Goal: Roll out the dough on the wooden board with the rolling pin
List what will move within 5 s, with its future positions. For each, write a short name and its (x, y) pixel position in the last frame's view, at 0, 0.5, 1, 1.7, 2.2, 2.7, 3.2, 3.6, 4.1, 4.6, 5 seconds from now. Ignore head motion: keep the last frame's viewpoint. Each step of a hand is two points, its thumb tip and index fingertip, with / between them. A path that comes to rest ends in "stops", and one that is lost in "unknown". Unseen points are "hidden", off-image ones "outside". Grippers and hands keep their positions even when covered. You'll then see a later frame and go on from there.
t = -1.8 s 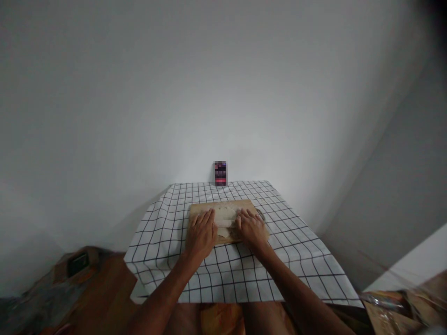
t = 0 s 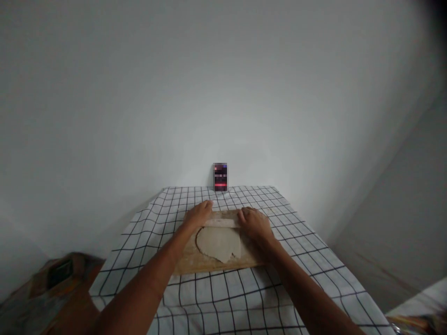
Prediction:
wooden rolling pin: (225, 223) (224, 222) (227, 209) (225, 212) (226, 211) stops
left hand: (212, 204)/(214, 210) (198, 204)/(203, 205) (200, 233)/(202, 231) (201, 236)/(205, 230) (206, 235)/(206, 230) (207, 236)/(210, 232) (208, 236)/(210, 231) (231, 264)/(235, 246) (233, 249)/(234, 232) (227, 248)/(232, 241) (229, 247)/(232, 239)

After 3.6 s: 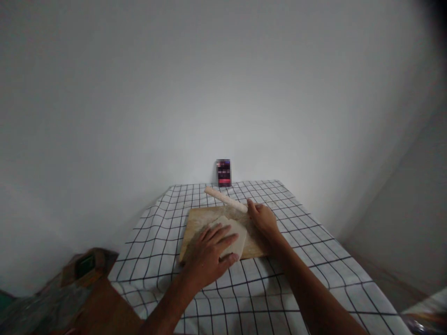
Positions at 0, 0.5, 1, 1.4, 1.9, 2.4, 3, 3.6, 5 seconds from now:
wooden rolling pin: (230, 202) (231, 202) (229, 202) (230, 202) (230, 201) (230, 201) (230, 202) (230, 241) (229, 225)
left hand: (234, 254)/(238, 237) (236, 240)/(237, 225) (231, 239)/(235, 233) (232, 239)/(235, 232) (239, 241)/(235, 232) (237, 242)/(238, 239) (238, 261)/(238, 239) (212, 225)/(214, 216) (211, 209)/(210, 207)
right hand: (249, 200)/(247, 217) (249, 200)/(247, 219) (248, 200)/(247, 216) (248, 200)/(247, 216) (249, 200)/(247, 216) (249, 199)/(247, 216) (249, 199)/(247, 216) (245, 224)/(252, 239) (242, 204)/(241, 208)

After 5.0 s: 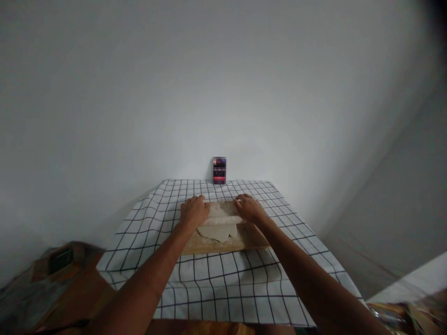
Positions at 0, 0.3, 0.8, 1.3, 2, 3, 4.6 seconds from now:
wooden rolling pin: (222, 221) (222, 222) (224, 230) (220, 214) (223, 220) (221, 216) (223, 211)
left hand: (205, 204)/(204, 202) (205, 206)/(205, 204) (209, 220)/(211, 213) (206, 192)/(205, 197) (207, 203)/(206, 205) (207, 201)/(205, 197) (208, 197)/(207, 199)
right hand: (235, 201)/(234, 204) (236, 203)/(235, 207) (240, 218)/(237, 215) (232, 192)/(233, 195) (236, 204)/(236, 207) (235, 200)/(235, 204) unknown

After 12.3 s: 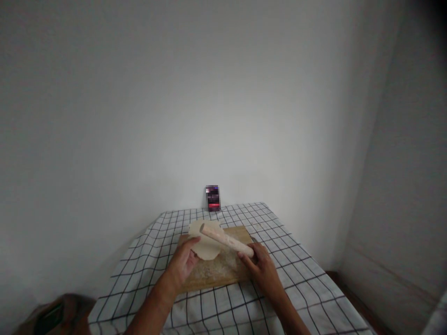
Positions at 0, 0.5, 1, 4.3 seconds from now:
wooden rolling pin: (227, 241) (227, 240) (231, 237) (217, 251)
right hand: (240, 251)/(243, 253) (240, 251)/(243, 253) (242, 250)/(246, 254) (230, 243)/(228, 242)

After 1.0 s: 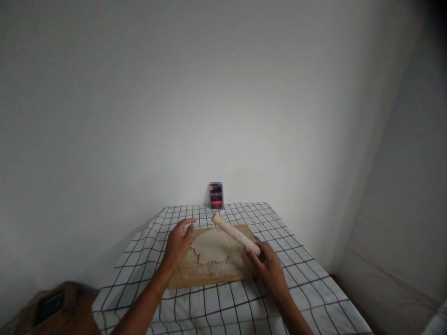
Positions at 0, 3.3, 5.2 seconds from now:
wooden rolling pin: (236, 234) (220, 248) (221, 254)
left hand: (193, 224)/(196, 221) (206, 239)/(208, 238) (205, 246)/(208, 240)
right hand: (248, 248)/(250, 252) (234, 240)/(231, 239) (237, 244)/(235, 249)

